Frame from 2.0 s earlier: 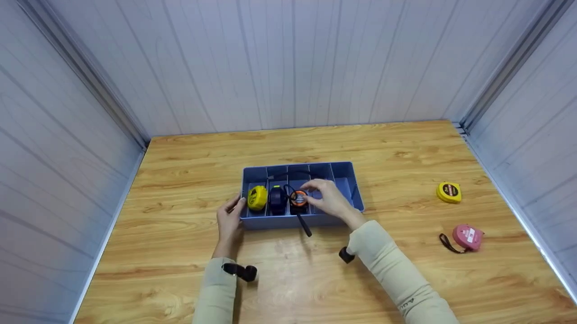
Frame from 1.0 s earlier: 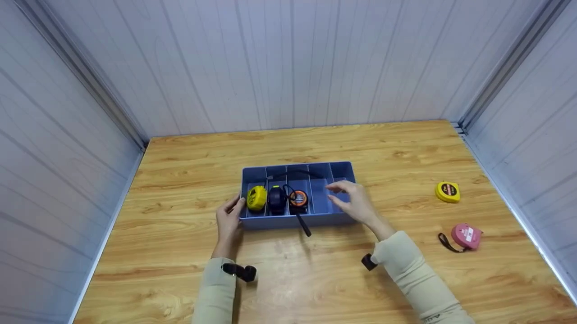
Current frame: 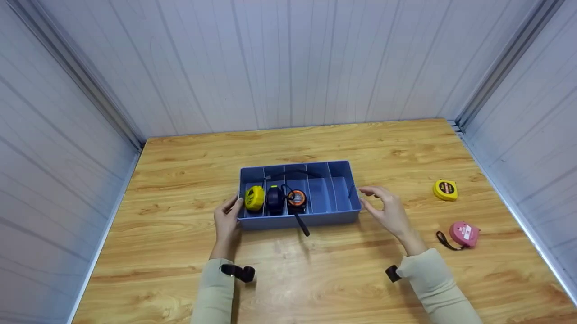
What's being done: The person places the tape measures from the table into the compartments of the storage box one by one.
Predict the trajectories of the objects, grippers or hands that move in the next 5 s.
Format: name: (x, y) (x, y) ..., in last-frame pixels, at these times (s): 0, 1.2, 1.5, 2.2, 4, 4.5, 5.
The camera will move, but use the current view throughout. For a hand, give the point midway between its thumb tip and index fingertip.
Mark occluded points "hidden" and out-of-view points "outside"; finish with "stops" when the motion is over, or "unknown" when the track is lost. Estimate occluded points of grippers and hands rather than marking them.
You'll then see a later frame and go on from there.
right hand: (358, 194) (412, 201) (424, 203) (458, 213) (463, 230) stops

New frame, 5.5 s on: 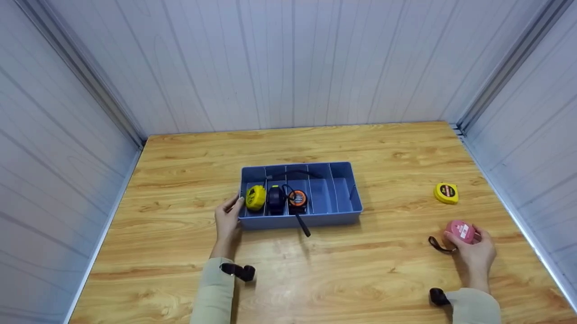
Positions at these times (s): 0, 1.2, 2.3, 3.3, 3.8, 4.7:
pink tape measure: (461, 231) (441, 218) (407, 210) (379, 205) (366, 206) (343, 199)
right hand: (459, 227) (439, 214) (404, 206) (376, 203) (362, 203) (339, 196)

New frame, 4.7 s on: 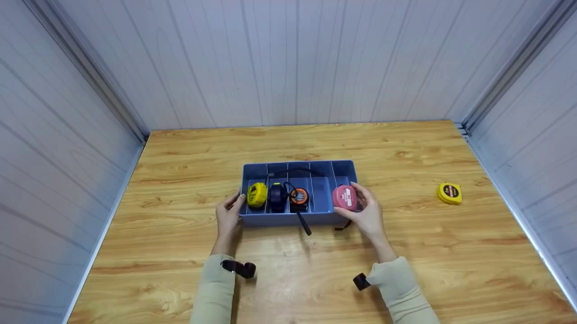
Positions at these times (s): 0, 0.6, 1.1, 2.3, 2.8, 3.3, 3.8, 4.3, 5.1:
pink tape measure: (345, 198) (338, 191) (331, 185) (326, 186) (324, 189) (323, 191) (322, 193) (321, 197) (324, 202)
right hand: (341, 195) (333, 187) (327, 182) (321, 183) (319, 186) (318, 188) (317, 191) stops

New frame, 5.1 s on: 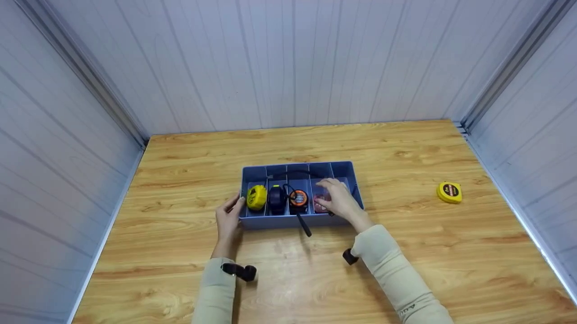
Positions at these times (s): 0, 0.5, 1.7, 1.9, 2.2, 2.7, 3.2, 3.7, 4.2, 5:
right hand: (313, 190) (313, 191) (336, 188) (342, 186) (353, 183) (373, 179) (390, 176) (407, 177) (421, 176) (438, 178)

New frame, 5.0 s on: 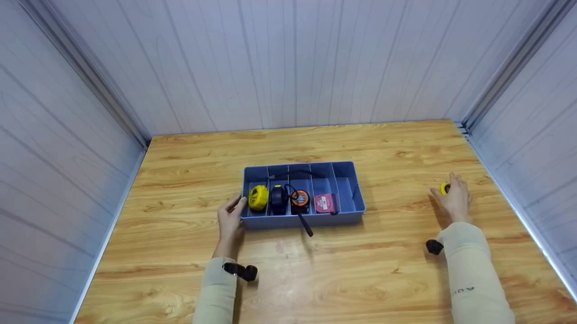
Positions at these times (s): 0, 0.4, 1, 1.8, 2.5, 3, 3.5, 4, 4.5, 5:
yellow tape measure with black label: (448, 190) (448, 190) (450, 191) (448, 191) (445, 191) (442, 187) (438, 185) (434, 185) (428, 186) (418, 188)
right hand: (439, 178) (445, 184) (448, 186) (446, 187) (444, 187) (440, 182) (436, 181) (430, 181) (424, 183) (415, 186)

